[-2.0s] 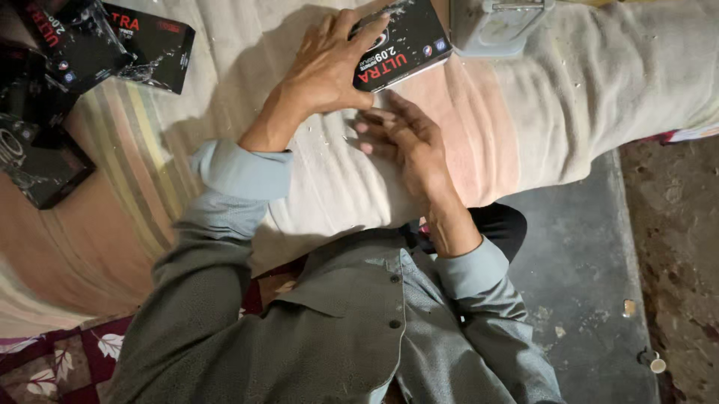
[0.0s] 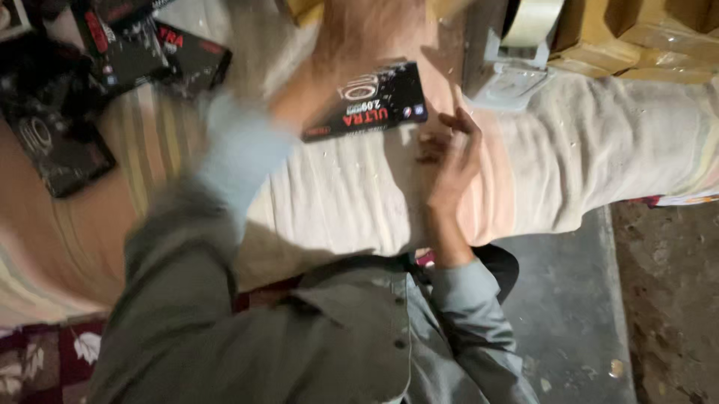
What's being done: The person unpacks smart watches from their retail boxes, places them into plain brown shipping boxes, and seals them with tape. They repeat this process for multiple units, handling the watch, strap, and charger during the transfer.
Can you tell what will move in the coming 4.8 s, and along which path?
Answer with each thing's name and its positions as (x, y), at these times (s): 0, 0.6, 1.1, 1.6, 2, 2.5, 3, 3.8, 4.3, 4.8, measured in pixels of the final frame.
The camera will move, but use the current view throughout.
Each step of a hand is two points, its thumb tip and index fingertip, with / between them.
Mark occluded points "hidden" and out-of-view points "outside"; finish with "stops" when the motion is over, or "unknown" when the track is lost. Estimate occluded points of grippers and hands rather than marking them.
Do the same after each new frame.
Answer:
black Ultra smart watch box: (362, 101) (362, 101) (362, 101) (362, 101) (362, 101) (360, 88) (524, 147) (408, 174) (424, 128) (425, 140)
plain brown shipping box: hidden (430, 161) (458, 190) (475, 214) (345, 239) (319, 219) (335, 173) (350, 183) (408, 153) (406, 153)
left hand: (416, 64)/(428, 43) (392, 132)/(391, 97) (420, 194)/(413, 162) (413, 184)/(426, 166) (327, 227)/(344, 215) (294, 202)/(319, 193) (388, 125)/(388, 131) (404, 113)/(402, 128) (387, 99)/(396, 90) (400, 97)/(409, 58)
right hand: (468, 131)/(450, 117) (422, 193)/(432, 159) (483, 175)/(487, 172) (456, 226)/(499, 159) (421, 187)/(411, 151) (422, 84)/(432, 76) (607, 195)/(626, 174) (402, 204)/(436, 153) (437, 143)/(455, 140) (477, 142)/(468, 114)

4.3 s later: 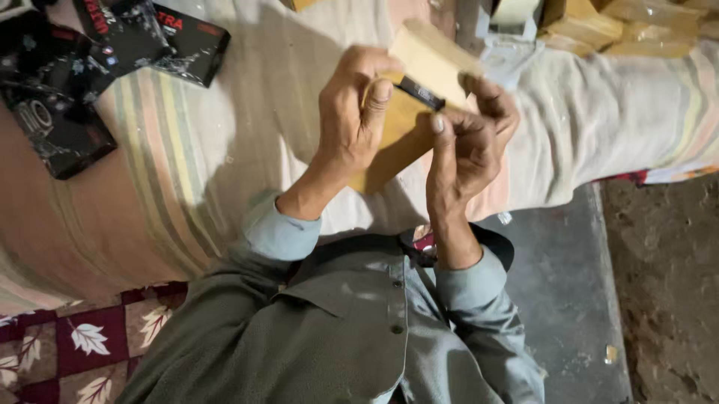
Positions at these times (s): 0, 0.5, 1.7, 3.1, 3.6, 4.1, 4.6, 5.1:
plain brown shipping box: (402, 121) (401, 120) (368, 149) (352, 56) (352, 56) (352, 56) (357, 69) (324, 107)
strip of clear tape: hidden hidden hidden hidden (490, 80) (465, 123) (468, 134) (430, 134)
left hand: (380, 71)/(389, 63) (393, 67)/(400, 27) (390, 166)/(426, 94) (448, 69)/(442, 47) (493, 64)/(482, 81) (463, 140)/(458, 110) (401, 117)/(407, 37) (400, 148)/(358, 73)
right hand: (433, 119)/(451, 114) (472, 114)/(462, 87) (436, 114)/(433, 107) (489, 75)/(489, 83) (487, 82)/(504, 78) (477, 129)/(489, 101) (488, 141)/(511, 94) (439, 124)/(453, 77)

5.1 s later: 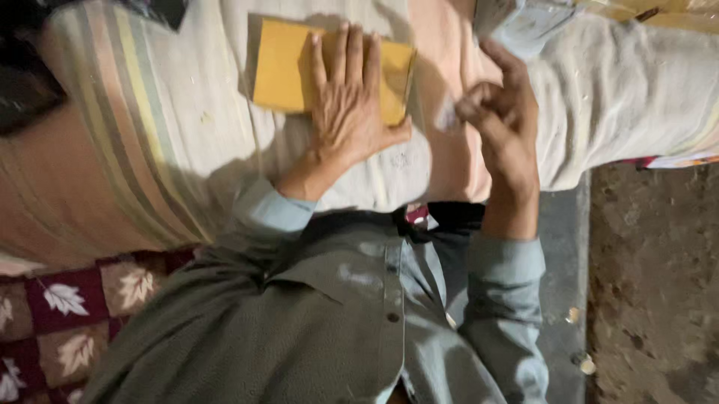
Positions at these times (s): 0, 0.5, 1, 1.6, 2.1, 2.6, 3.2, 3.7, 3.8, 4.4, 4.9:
plain brown shipping box: (333, 71) (331, 57) (344, 69) (492, 31) (494, 16) (486, 33) (427, 33) (413, 78) (390, 76) (395, 72) (398, 72)
strip of clear tape: (452, 113) (406, 80) (401, 82) outside (485, 17) (465, 52) hidden hidden hidden hidden hidden
left hand: (410, 124)/(372, 27) (409, 118)/(372, 13) (366, 128)/(373, 6) (484, 86)/outside (477, 46)/outside (439, 48)/(412, 20) (441, 24)/outside outside outside (354, 6)/(337, 11) outside
right hand: (465, 104)/(488, 47) (406, 87)/(437, 27) (453, 149)/(457, 133) (512, 25)/outside (495, 40)/(553, 8) (517, 47)/(533, 35) (471, 46)/(447, 27) (490, 31)/(472, 39) (436, 45)/(462, 38) (392, 111)/(446, 41) (374, 122)/(447, 34)

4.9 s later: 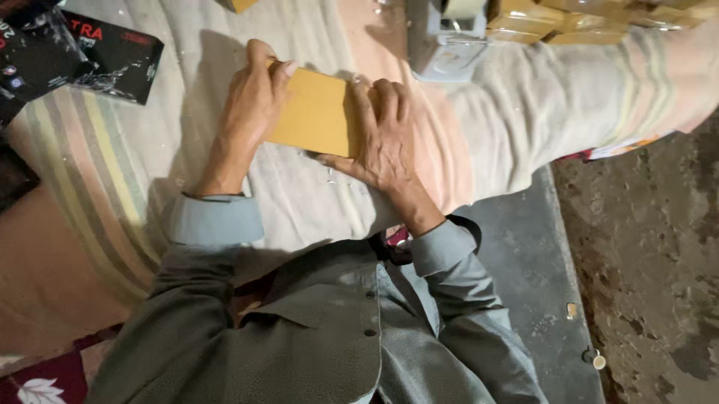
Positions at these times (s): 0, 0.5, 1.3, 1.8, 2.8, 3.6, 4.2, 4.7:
plain brown shipping box: (320, 113) (426, 129) hidden hidden hidden hidden hidden hidden
black Ultra smart watch box: (110, 61) (110, 61) (110, 61) (110, 61) outside (327, 65) (336, 60) (349, 78)
left hand: (290, 63)/(270, 60) (308, 70)/(322, 1) (340, 60)/(334, 59) (285, 18)/(294, 41) (273, 5)/(302, 17) (329, 70)/(316, 84) (339, 73)/(326, 83) (347, 87)/(321, 32)
right hand: (317, 157)/(357, 79) (504, 158)/(498, 144) (545, 69)/(575, 61) (295, 82)/(309, 98) (319, 12)/(273, 47) (346, 114)/(341, 104) (348, 114)/(344, 101) (369, 102)/(375, 82)

